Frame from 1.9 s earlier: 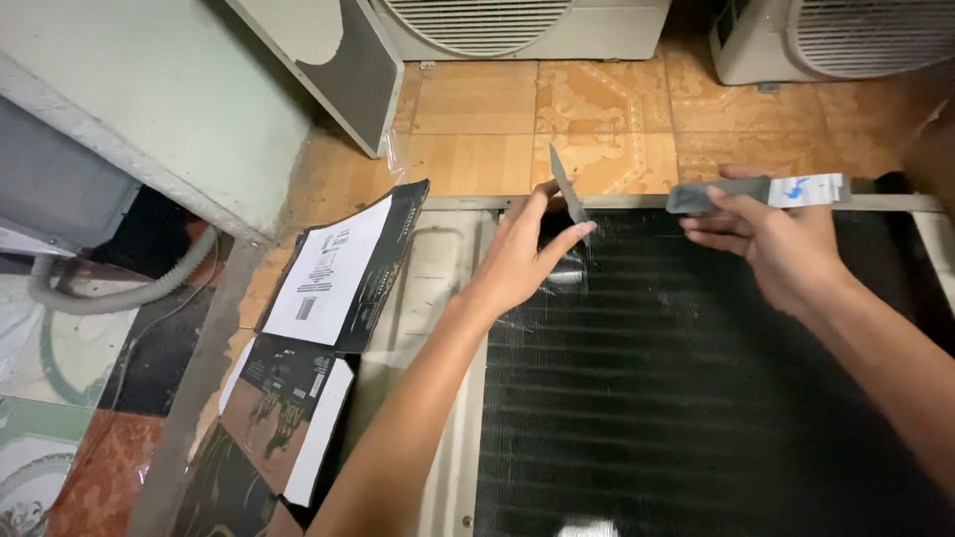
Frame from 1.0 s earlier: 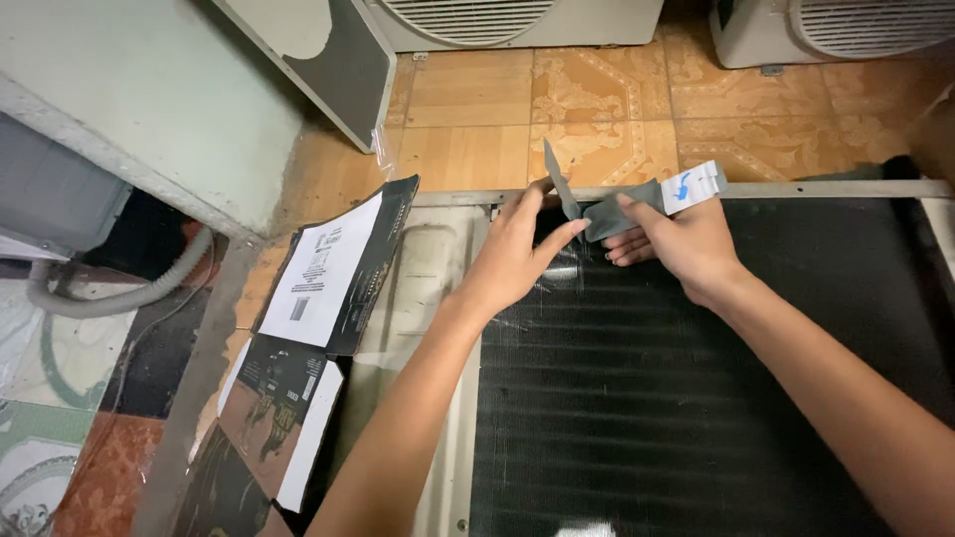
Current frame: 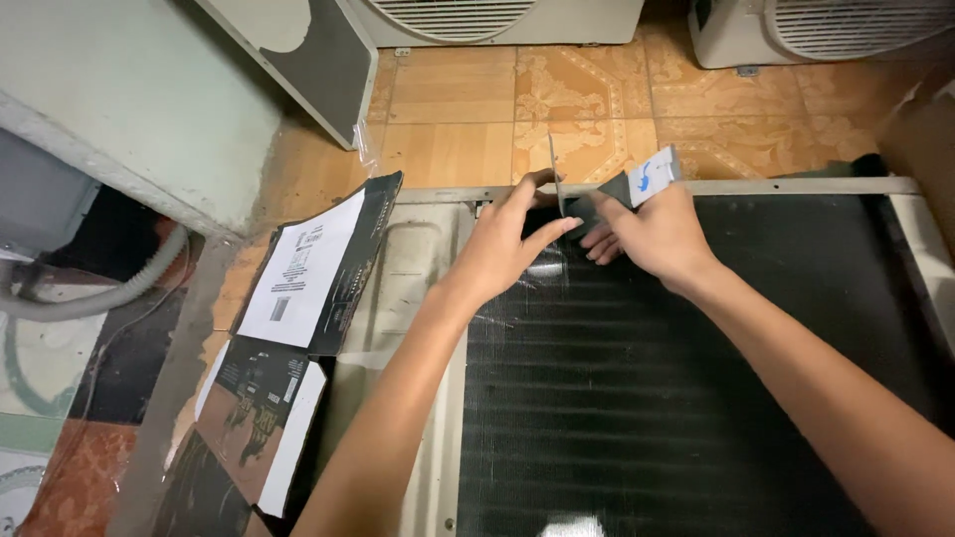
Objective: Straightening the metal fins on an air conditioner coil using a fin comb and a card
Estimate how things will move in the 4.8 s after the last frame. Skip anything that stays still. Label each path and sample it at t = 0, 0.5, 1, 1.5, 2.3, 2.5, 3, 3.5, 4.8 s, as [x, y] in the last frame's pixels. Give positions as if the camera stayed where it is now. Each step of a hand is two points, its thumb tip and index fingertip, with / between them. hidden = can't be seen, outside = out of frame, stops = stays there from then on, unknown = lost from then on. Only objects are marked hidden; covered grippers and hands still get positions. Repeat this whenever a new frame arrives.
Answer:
gray flat fin tool with white and blue label: [624, 191] [628, 195] [638, 196] [704, 179] stops
left hand: [571, 221]/[557, 173] [575, 225]/[563, 174] [579, 224]/[563, 174] [569, 222]/[552, 173] [565, 224]/[551, 189] [566, 224]/[551, 184] [567, 224]/[551, 185] [566, 223]/[549, 188] [574, 246]/[559, 201]
right hand: [598, 199]/[599, 208] [599, 196]/[596, 214] [610, 189]/[607, 209] [675, 170]/[669, 182] [675, 174]/[670, 182] [675, 171]/[668, 187] stops

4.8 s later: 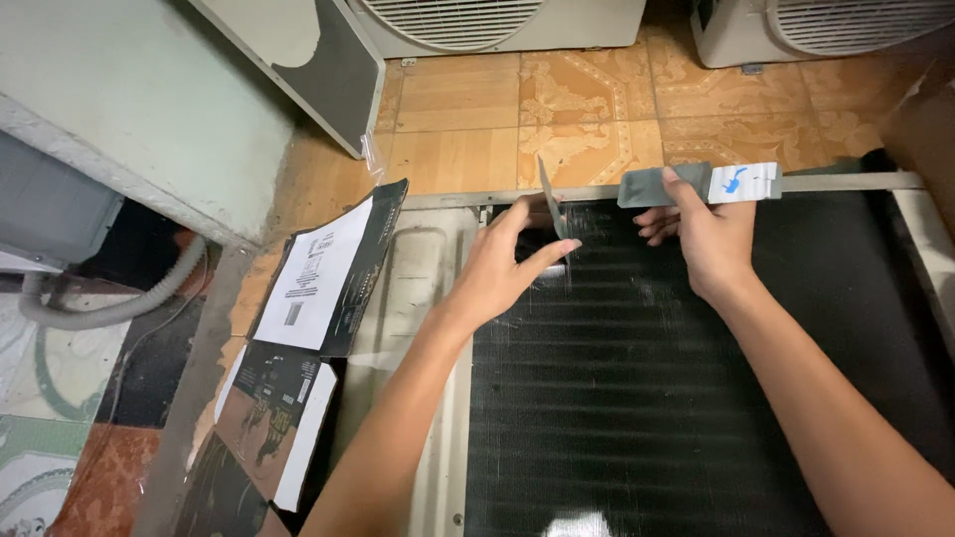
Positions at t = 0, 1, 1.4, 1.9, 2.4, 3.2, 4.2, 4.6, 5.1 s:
thin gray card: [551, 197] [550, 195] [549, 191] [548, 196] [563, 182] stops
gray flat fin tool with white and blue label: [700, 185] [698, 185] [696, 184] [697, 185] [697, 182] [694, 182] [693, 180] [669, 191] [643, 199]
left hand: [574, 247]/[559, 204] [570, 246]/[559, 201] [571, 239]/[558, 201] [573, 241]/[556, 199] [576, 233]/[566, 189] [570, 232]/[558, 184] stops
right hand: [675, 169]/[662, 191] [671, 168]/[661, 191] [670, 171]/[661, 193] [671, 167]/[663, 192] [670, 167]/[662, 190] [668, 168]/[658, 193] [668, 166]/[658, 191] [641, 182]/[641, 203] [617, 196]/[621, 207]

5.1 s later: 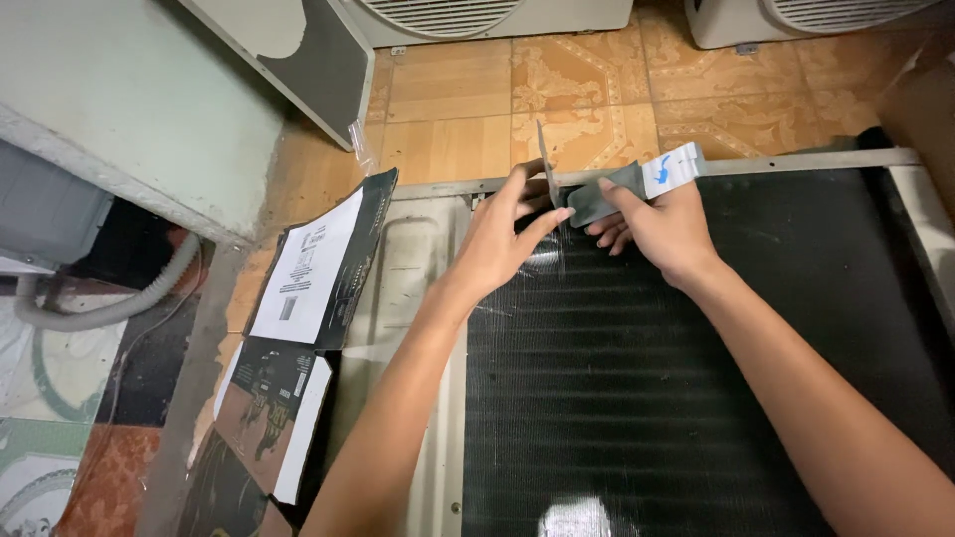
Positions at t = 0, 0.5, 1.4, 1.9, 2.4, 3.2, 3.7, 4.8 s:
gray flat fin tool with white and blue label: [636, 183] [629, 194] [620, 204] [596, 195] [618, 202] [628, 195] [623, 195] [613, 198]
right hand: [609, 181]/[613, 193] [602, 195]/[605, 205] [579, 223]/[593, 228] [569, 211]/[582, 254] [593, 202]/[584, 242] [605, 196]/[604, 209] [597, 198]/[596, 225] [590, 204]/[582, 248]

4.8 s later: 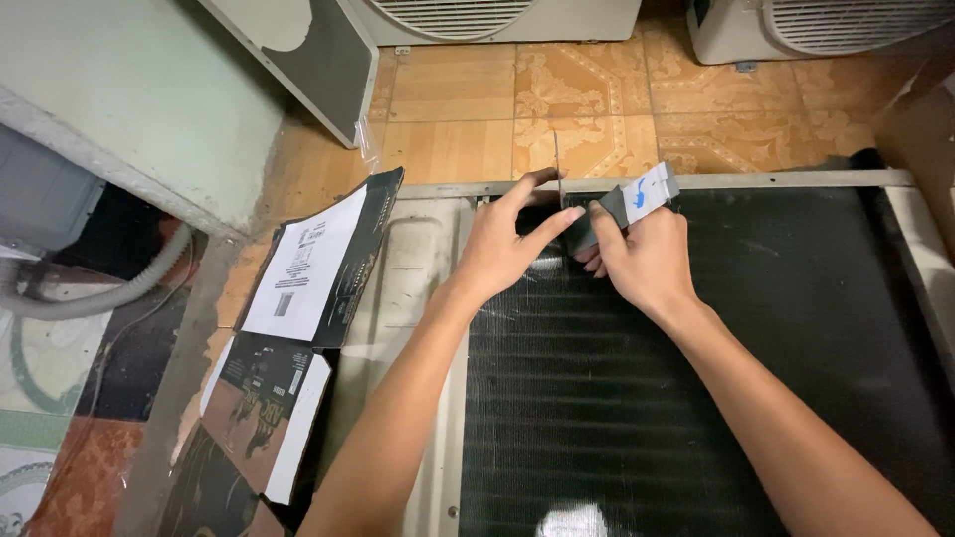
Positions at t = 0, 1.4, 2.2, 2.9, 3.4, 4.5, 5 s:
gray flat fin tool with white and blue label: [618, 207] [631, 200] [609, 187] [647, 195] [630, 197] [657, 185] [703, 185]
right hand: [594, 212]/[585, 255] [607, 201]/[602, 229] [583, 201]/[590, 251] [622, 194]/[607, 231] [603, 198]/[597, 237] [642, 170]/[629, 190] [681, 170]/[668, 189]

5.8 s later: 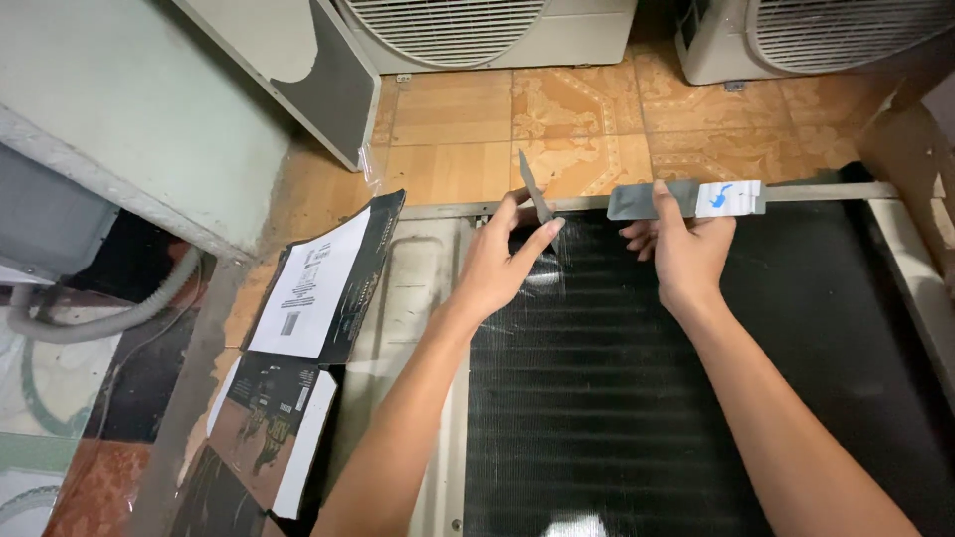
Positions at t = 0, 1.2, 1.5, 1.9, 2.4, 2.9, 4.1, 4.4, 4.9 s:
gray flat fin tool with white and blue label: [686, 200] [685, 201] [683, 201] [680, 201] [678, 202] [664, 203] stops
right hand: [664, 186]/[656, 206] [662, 187]/[649, 206] [659, 187]/[648, 207] [657, 189]/[645, 211] [654, 189]/[641, 212] [639, 198]/[631, 223] stops

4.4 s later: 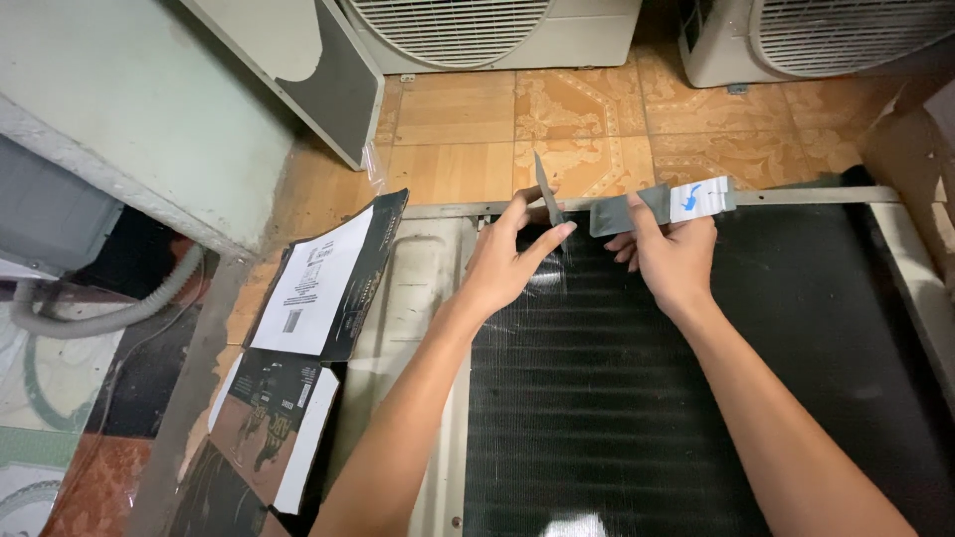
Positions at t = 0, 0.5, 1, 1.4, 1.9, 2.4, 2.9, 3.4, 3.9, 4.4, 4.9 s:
thin gray card: [548, 191] [548, 192] [547, 193] [547, 193] [550, 195] [561, 193] [558, 193] [560, 193] [559, 192] [567, 199] [567, 203]
gray flat fin tool with white and blue label: [662, 206] [663, 206] [663, 206] [662, 207] [661, 208] [629, 215] [621, 214] [621, 212] [621, 212] [686, 198] [684, 203]
left hand: [568, 229]/[555, 190] [568, 230]/[557, 191] [567, 231]/[554, 192] [567, 231]/[555, 192] [569, 233]/[556, 194] [576, 236]/[564, 196] [576, 237]/[562, 198] [579, 236]/[564, 197] [578, 235]/[565, 197] [587, 239]/[570, 197] [586, 244]/[569, 199]
right hand: [640, 201]/[628, 226] [637, 201]/[628, 228] [638, 201]/[628, 228] [636, 203]/[625, 230] [635, 203]/[624, 230] [605, 216]/[599, 246] [592, 219]/[588, 264] [594, 219]/[587, 265] [597, 211]/[589, 242] [659, 179]/[654, 205] [659, 186]/[655, 205]

